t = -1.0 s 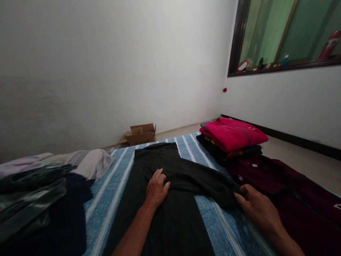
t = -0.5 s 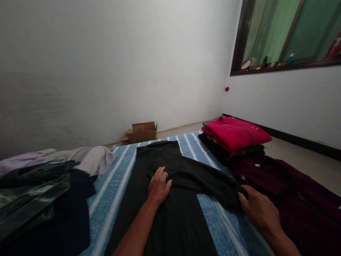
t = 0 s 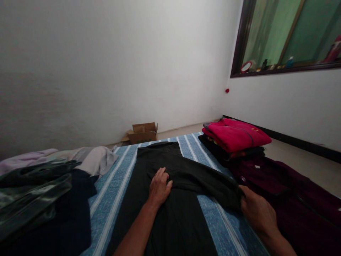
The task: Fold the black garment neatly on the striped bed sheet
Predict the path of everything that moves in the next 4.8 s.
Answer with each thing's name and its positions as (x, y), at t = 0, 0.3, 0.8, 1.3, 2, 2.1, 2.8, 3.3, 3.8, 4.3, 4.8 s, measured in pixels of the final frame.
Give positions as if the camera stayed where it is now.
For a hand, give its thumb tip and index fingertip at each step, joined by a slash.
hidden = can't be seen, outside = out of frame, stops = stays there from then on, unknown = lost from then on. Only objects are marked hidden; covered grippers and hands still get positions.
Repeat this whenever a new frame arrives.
left hand: (169, 181)/(169, 181) (169, 181)/(169, 181) (169, 181)/(169, 181) (169, 181)/(169, 181) (171, 179)/(169, 178) (171, 179)/(170, 178) (172, 175)/(173, 169) (174, 174)/(176, 168) (174, 171)/(176, 167) (171, 178)/(175, 171) (172, 182)/(177, 173)
right hand: (244, 194)/(238, 188) (242, 191)/(237, 183) (242, 193)/(238, 189) (241, 191)/(241, 197) (242, 180)/(244, 183) (243, 181)/(244, 184) (243, 158)/(245, 160) (232, 177)/(233, 169) (238, 181)/(234, 175) (248, 167)/(248, 163) (247, 172)/(246, 168)

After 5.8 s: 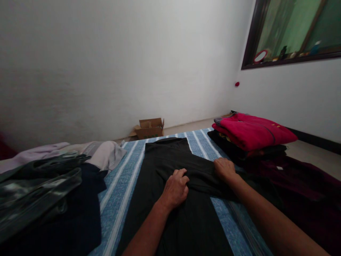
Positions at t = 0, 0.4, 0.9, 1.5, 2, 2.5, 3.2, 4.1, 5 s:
black long-sleeved shirt: (178, 196) (178, 196) (177, 196) (179, 196) (176, 195) (176, 194) (178, 192) (177, 195) (182, 203)
left hand: (184, 187)/(189, 184) (186, 190)/(190, 186) (185, 190)/(189, 188) (187, 191)/(191, 189) (189, 191)/(191, 190) (189, 177)/(187, 176) (190, 175)/(179, 165) (191, 176)/(179, 164) (209, 184)/(209, 188)
right hand: (218, 165)/(216, 166) (217, 160)/(216, 161) (218, 161)/(217, 161) (205, 157)/(209, 160) (194, 159)/(196, 155) (196, 158)/(197, 155) (208, 161)/(213, 162) (256, 194)/(257, 197) (269, 202)/(260, 198)

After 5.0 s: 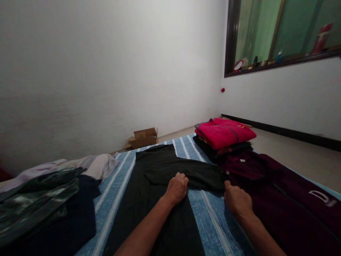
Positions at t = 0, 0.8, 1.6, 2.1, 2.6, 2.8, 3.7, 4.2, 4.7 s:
left hand: (186, 182)/(187, 186) (196, 187)/(198, 187) (202, 190)/(203, 191) (204, 189)/(204, 192) (204, 191)/(207, 189) (207, 195)/(209, 187) (208, 191)/(210, 190) stops
right hand: (230, 190)/(227, 188) (224, 184)/(222, 180) (228, 171)/(226, 171) (227, 165)/(223, 166) (232, 163)/(224, 161) (232, 166)/(224, 168) (222, 167)/(226, 173) (208, 162)/(209, 162) (205, 166)/(207, 163)

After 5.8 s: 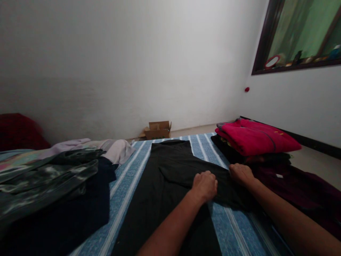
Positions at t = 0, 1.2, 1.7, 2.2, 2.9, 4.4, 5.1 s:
black long-sleeved shirt: (175, 196) (175, 188) (175, 190) (175, 190) (175, 192) (175, 192) (175, 186)
left hand: (216, 180)/(213, 182) (196, 168)/(194, 165) (195, 168)/(194, 165) (199, 168)/(191, 161) (200, 171)/(193, 159) (200, 171)/(194, 160) (190, 157)/(181, 153)

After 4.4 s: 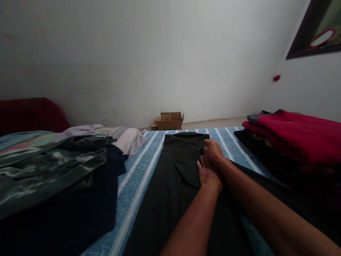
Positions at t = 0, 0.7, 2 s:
black long-sleeved shirt: (191, 192) (193, 187) (193, 200)
left hand: (223, 171)/(214, 156) (210, 152)/(198, 146) (300, 222)/(269, 188)
right hand: (206, 147)/(202, 145) (324, 197)/(329, 195) (325, 194)/(318, 191)

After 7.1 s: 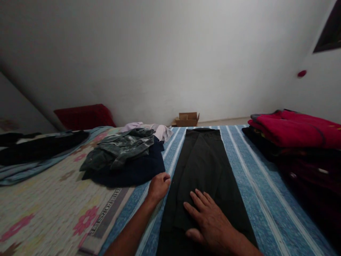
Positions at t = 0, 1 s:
left hand: (170, 179)/(173, 179) (174, 186)/(176, 184)

